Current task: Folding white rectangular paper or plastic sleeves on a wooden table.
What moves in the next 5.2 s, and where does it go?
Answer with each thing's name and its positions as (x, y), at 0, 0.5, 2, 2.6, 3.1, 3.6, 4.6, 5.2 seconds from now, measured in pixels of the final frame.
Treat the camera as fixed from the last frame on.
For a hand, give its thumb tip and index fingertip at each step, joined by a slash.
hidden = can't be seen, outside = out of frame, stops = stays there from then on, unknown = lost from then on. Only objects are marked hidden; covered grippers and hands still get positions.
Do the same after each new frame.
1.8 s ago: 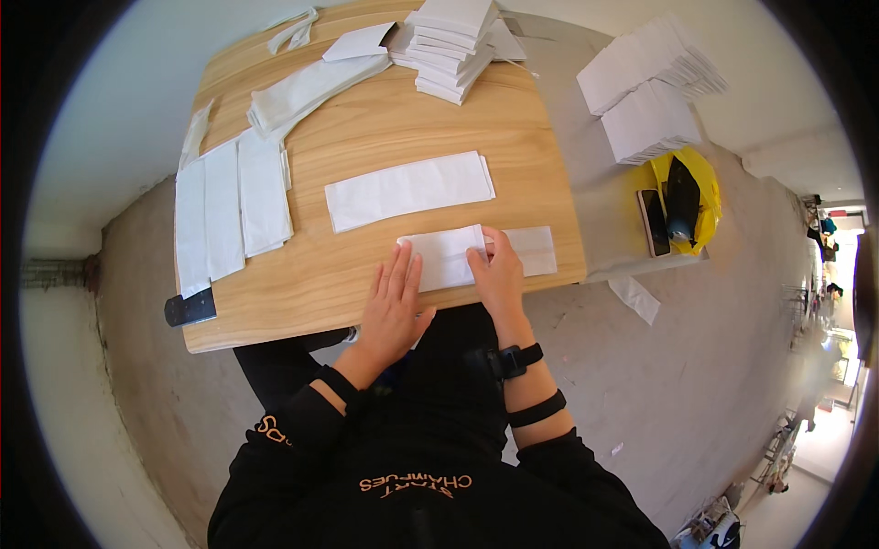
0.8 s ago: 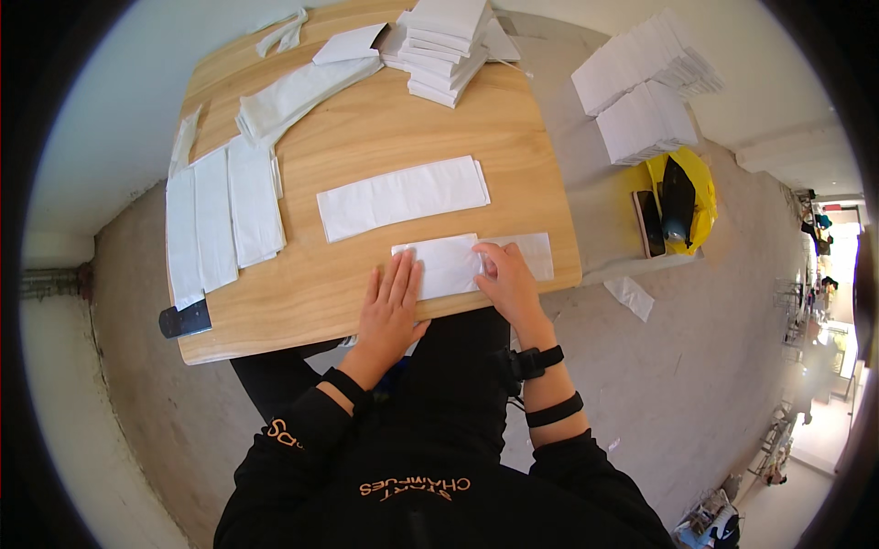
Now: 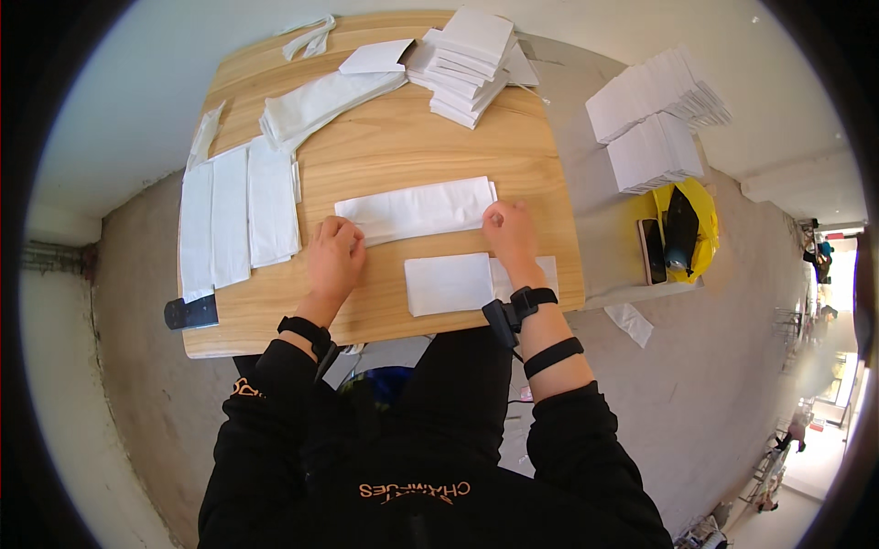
long white sleeve: (416, 207) (406, 211) (322, 276) (318, 298) (343, 302) (339, 298) hidden (339, 291)
left hand: (358, 242)/(357, 238) (342, 248)/(340, 244) (270, 321)/(263, 318) (372, 299)/(363, 277) (253, 291)/(257, 279) (208, 323)/(199, 320) unknown
right hand: (489, 221)/(488, 218) (481, 218)/(479, 216) (380, 247)/(389, 224) (378, 285)/(382, 278) (469, 287)/(475, 284) (479, 296)/(486, 293) (503, 297)/(515, 292) (540, 291)/(558, 286)

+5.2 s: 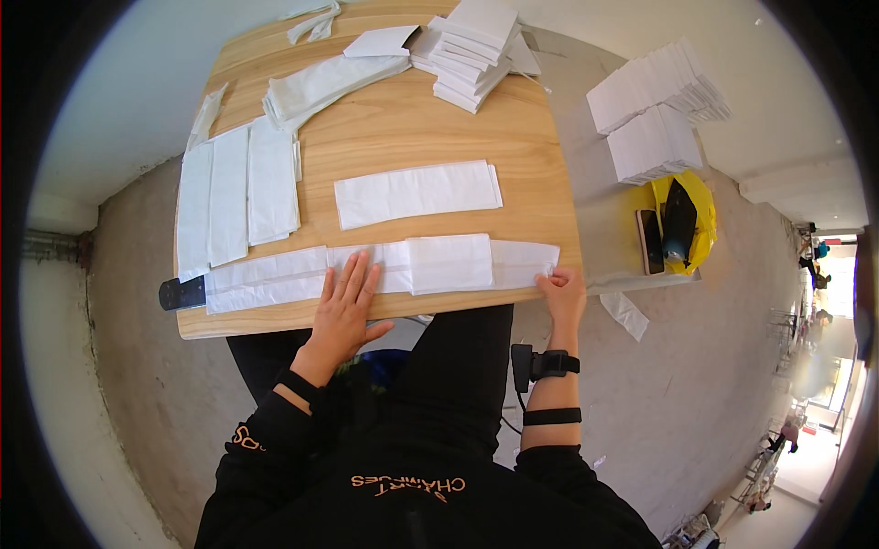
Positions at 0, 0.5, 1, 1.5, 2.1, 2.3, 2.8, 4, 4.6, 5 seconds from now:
left hand: (390, 325)/(377, 265) (389, 299)/(387, 263) (425, 270)/(423, 251) (421, 267)/(417, 252) (418, 268)/(414, 255) (412, 267)/(412, 254) (414, 274)/(410, 257) (445, 320)/(437, 258) (444, 320)/(433, 258) (243, 295)/(228, 288)
right hand: (539, 277)/(557, 273) (529, 261)/(534, 259) (441, 286)/(450, 261) (489, 292)/(502, 233) (492, 295)/(481, 232) (490, 294)/(482, 233) (485, 264)/(483, 234) (437, 262)/(447, 231) (432, 260)/(451, 224) (435, 261)/(456, 221)

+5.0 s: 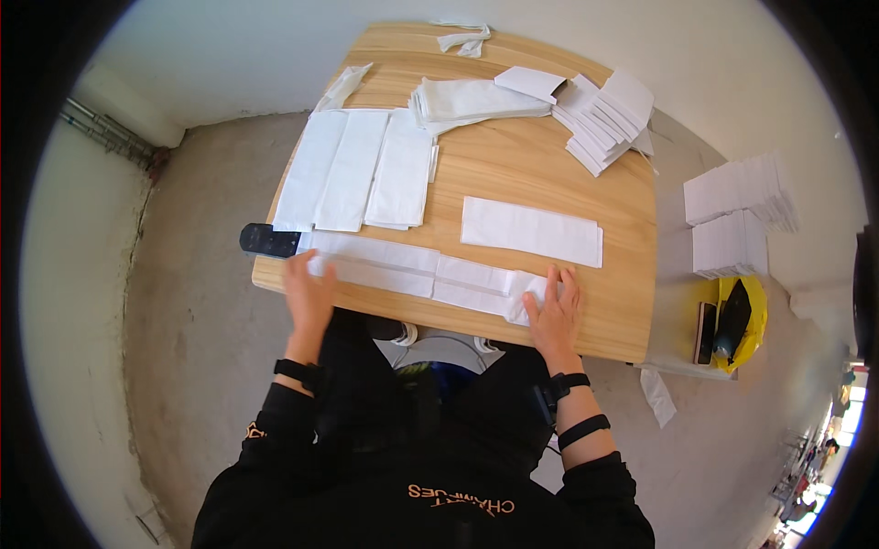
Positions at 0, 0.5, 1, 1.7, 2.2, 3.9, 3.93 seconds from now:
long white sleeve: (438, 276) (439, 274) (472, 262) (556, 302) (546, 303) (561, 307) (561, 308)
left hand: (335, 266)/(322, 254) (312, 264)/(303, 262) (478, 304)/(464, 251) (477, 305)/(480, 292) (476, 308)/(480, 298) (470, 298)/(466, 291) (465, 297)/(461, 289)
right hand: (526, 298)/(554, 268) (530, 298)/(561, 267) (459, 281)/(478, 259) (613, 314)/(619, 305) (610, 333)/(624, 329) (517, 305)/(517, 288) (517, 306)/(517, 287)

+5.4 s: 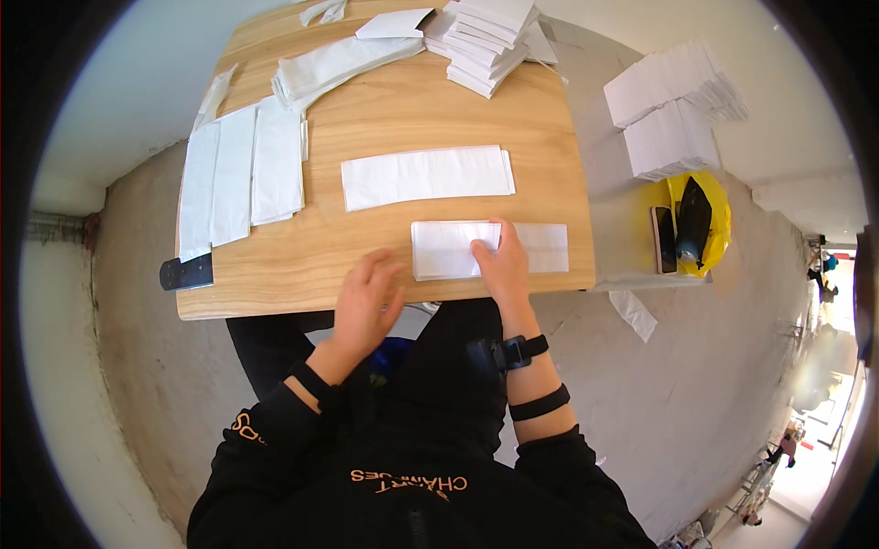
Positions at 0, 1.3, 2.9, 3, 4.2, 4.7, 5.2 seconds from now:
long white sleeve: (467, 250) (472, 238) (524, 241) stops
long white sleeve: (427, 176) (427, 176) (424, 178) (423, 178) (387, 240) (391, 246) (388, 265)
left hand: (402, 293)/(404, 266) (439, 300)/(434, 237) (359, 199)/(358, 195) (358, 199)/(358, 195) (359, 273)/(338, 238) (418, 247)/(417, 235) (357, 249)/(353, 243)
right hand: (478, 241)/(493, 222) (499, 241)/(500, 224) (491, 194)/(498, 178) (484, 195)/(491, 175) (460, 238)/(460, 230) (445, 261)/(480, 220) (474, 253)/(489, 235)

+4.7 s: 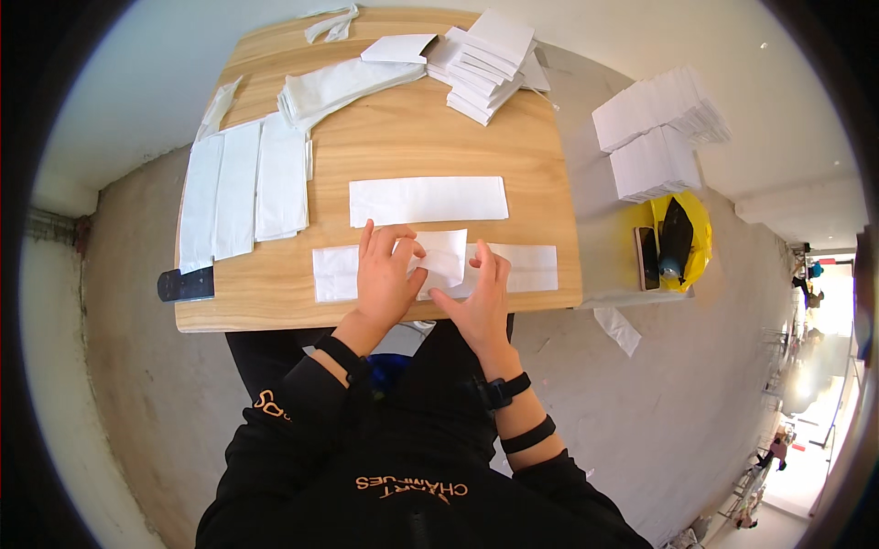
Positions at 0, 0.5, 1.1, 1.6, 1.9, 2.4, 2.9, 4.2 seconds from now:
long white sleeve: (396, 266) (390, 285) (394, 273) (398, 271) (398, 271) (372, 273) stops
left hand: (418, 268)/(418, 256) (360, 269)/(357, 262) (348, 269)/(343, 264) (353, 269)/(348, 262) (352, 269)/(348, 262) (266, 293)/(259, 286) (430, 319)/(428, 259) (439, 315)/(433, 257)
right hand: (444, 282)/(478, 243) (470, 274)/(484, 257) (493, 274)/(505, 262) (494, 275)/(506, 260) (473, 273)/(483, 252) (453, 281)/(458, 259) (454, 280)/(460, 258) (519, 275)/(525, 273)

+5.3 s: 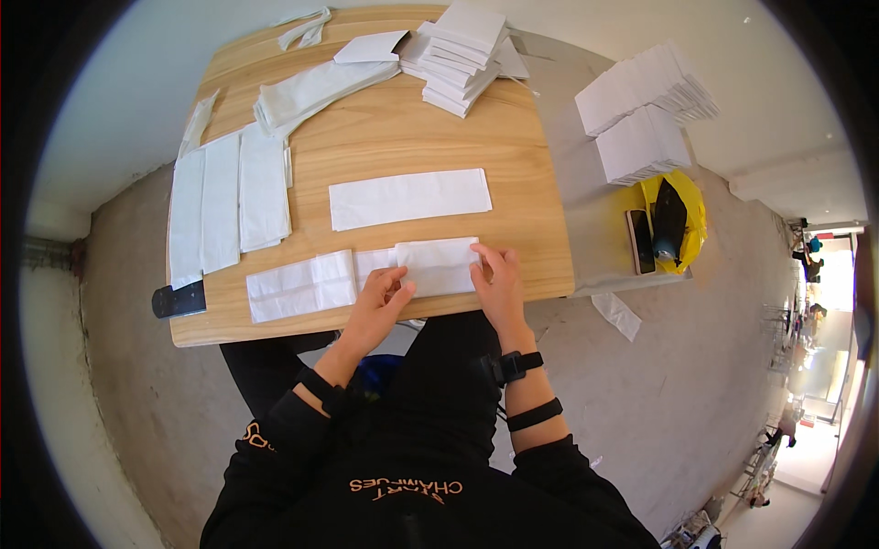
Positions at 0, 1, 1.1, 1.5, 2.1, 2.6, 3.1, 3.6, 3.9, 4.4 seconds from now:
long white sleeve: (354, 276) (354, 276) (354, 276) (354, 276) (362, 271) (408, 263) (460, 262) (460, 266) (454, 266) (450, 266)
left hand: (410, 287)/(406, 271) (438, 322)/(424, 260) (442, 322)/(429, 260) (416, 313)/(398, 261) (279, 295)/(266, 294) (398, 316)/(358, 251) (377, 293)/(371, 281) (386, 296)/(387, 287) stops
right hand: (474, 268)/(475, 248) (475, 266)/(477, 248) (461, 277)/(460, 258) (466, 283)/(467, 263) (410, 304)/(411, 280) (439, 259)/(449, 242) (515, 255)/(517, 245) (523, 262)/(528, 254) (542, 272)/(546, 267) (476, 277)/(481, 255)

